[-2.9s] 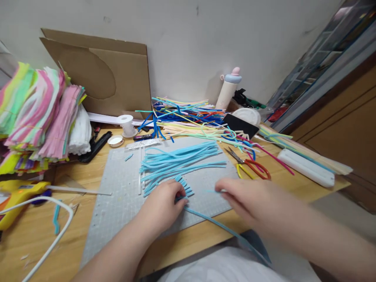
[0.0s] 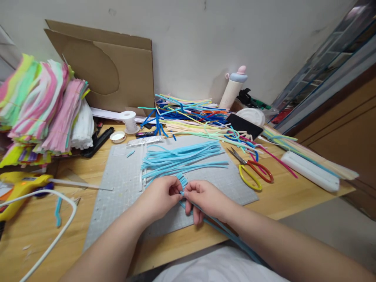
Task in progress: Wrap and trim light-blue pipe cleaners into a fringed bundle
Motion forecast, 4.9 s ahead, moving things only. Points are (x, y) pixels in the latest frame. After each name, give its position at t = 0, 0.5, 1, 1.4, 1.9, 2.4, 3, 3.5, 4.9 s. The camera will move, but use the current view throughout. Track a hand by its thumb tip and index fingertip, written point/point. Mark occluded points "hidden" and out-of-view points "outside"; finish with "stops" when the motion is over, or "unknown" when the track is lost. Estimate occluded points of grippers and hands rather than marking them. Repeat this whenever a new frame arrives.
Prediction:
left hand: (179, 196)/(182, 196) (178, 196)/(182, 195) (178, 205)/(187, 200) (181, 210)/(191, 202) (175, 207)/(186, 198) (177, 211)/(193, 192) (182, 205)/(191, 199) (181, 201)/(187, 198) (181, 201)/(185, 201)
right hand: (183, 193)/(184, 198) (185, 194)/(184, 196) (184, 195)/(185, 198) (185, 197)/(185, 200) (182, 197)/(185, 196) (186, 199)/(187, 197) stops

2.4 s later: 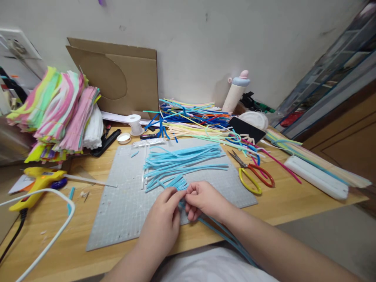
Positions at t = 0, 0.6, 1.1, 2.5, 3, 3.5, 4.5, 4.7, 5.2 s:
long light-blue pipe cleaner: (223, 229) (223, 229) (223, 231) (222, 231) (223, 230) (225, 228) (227, 224) (230, 226) (230, 220)
left hand: (175, 208)/(190, 191) (180, 204)/(188, 198) (179, 200)/(185, 197) (179, 200)/(183, 200) (179, 200)/(181, 200) (179, 200)/(182, 202) (177, 201)/(180, 206) (178, 201)/(182, 205) (176, 204)/(179, 209)
right hand: (184, 199)/(185, 197) (183, 200)/(185, 201) (184, 200)/(186, 202) (185, 200)/(187, 202) (185, 201)/(187, 201) (185, 201)/(186, 202) (184, 202)/(189, 207) (183, 202)/(189, 208) (188, 203)/(186, 206)

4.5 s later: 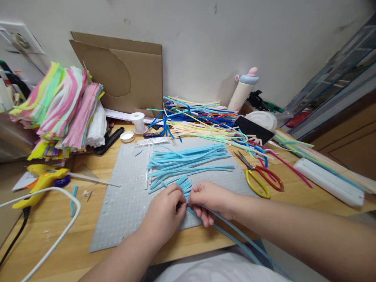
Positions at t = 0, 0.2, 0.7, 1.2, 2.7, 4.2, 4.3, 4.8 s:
long light-blue pipe cleaner: (236, 230) (239, 232) (239, 226) (239, 220) (256, 216) (248, 236) (251, 235) (256, 225)
left hand: (182, 203)/(186, 208) (183, 203)/(187, 207) (181, 206)/(184, 211) (183, 204)/(187, 209) (183, 204)/(187, 210) (183, 204)/(187, 209) (183, 205)/(188, 208) (183, 203)/(192, 197)
right hand: (190, 204)/(196, 210) (189, 204)/(195, 211) (194, 205)/(191, 208) (191, 201)/(190, 209) (192, 203)/(196, 213) (190, 202)/(193, 207) (190, 202)/(193, 207) (193, 200)/(194, 203)

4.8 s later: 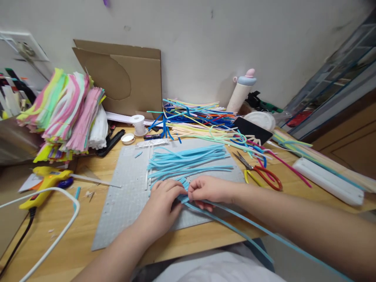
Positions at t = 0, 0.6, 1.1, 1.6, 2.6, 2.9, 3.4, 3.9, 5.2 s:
light-blue fringed pipe cleaner bundle: (184, 186) (189, 171) (186, 188) (187, 192) (188, 198) (189, 199) (186, 194) (186, 183) (187, 188)
long light-blue pipe cleaner: (253, 224) (254, 165) (244, 180) (243, 187) (241, 173) (217, 149) (206, 151) (241, 174) (252, 208)
left hand: (182, 203)/(190, 197) (195, 161)/(193, 163) (192, 174)/(188, 175) (189, 179)/(190, 181) (186, 182)/(188, 188) (186, 182)/(187, 187) (189, 177)/(186, 180) (190, 170)/(185, 170) (190, 177)/(186, 179)
right hand: (192, 200)/(192, 202) (196, 161)/(198, 165) (190, 174)/(193, 177) (193, 178)/(196, 180) (190, 180)/(195, 184) (190, 182)/(193, 184) (192, 179)/(194, 184) (189, 170)/(192, 175) (188, 176)/(189, 173)

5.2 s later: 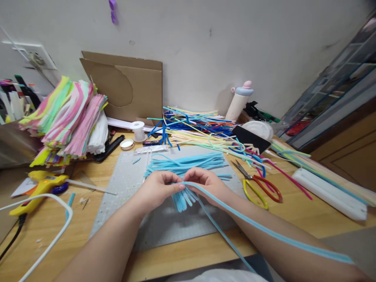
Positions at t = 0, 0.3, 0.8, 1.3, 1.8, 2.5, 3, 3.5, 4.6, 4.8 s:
light-blue fringed pipe cleaner bundle: (183, 197) (184, 198) (183, 196) (183, 198) (181, 195) (181, 196) (180, 194) (179, 191) (184, 194) (185, 194)
long light-blue pipe cleaner: (250, 222) (249, 204) (239, 190) (237, 185) (247, 195) (233, 156) (237, 159) (239, 185) (240, 191) (232, 175)
left hand: (187, 186)/(183, 187) (188, 186)/(184, 188) (186, 182)/(181, 184) (188, 183)/(184, 184) (184, 180)/(182, 182) (185, 179)/(181, 184) (185, 178)/(181, 183) (182, 177)/(180, 178) (185, 182)/(182, 185) (186, 181)/(183, 184)
right hand: (185, 185)/(186, 182) (185, 183)/(188, 183) (185, 184)/(184, 183) (184, 183)/(186, 185) (185, 181)/(190, 186) (188, 186)/(184, 186) (187, 186)/(187, 194) (185, 182)/(187, 186) (186, 181)/(187, 182) (185, 179)/(189, 182)

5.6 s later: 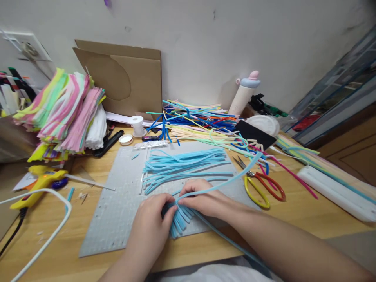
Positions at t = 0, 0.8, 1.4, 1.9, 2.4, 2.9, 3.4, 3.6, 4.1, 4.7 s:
long light-blue pipe cleaner: (226, 184) (234, 191) (220, 194) (213, 192) stops
left hand: (175, 207)/(175, 204) (169, 225)/(182, 212) (168, 225)/(184, 208) (163, 228)/(188, 208) (172, 236)/(182, 210) (180, 244)/(187, 210) (181, 243)/(189, 211) (182, 245)/(189, 211) (181, 250)/(190, 211) (188, 252)/(194, 214)
right hand: (180, 202)/(180, 203) (189, 199)/(188, 201) (199, 219)/(188, 214) (196, 222)/(187, 220) (196, 223)/(184, 214) (198, 220)/(186, 216) (197, 216)/(187, 217) (193, 213)/(181, 204) (196, 217)/(185, 202) (206, 234)/(197, 230)

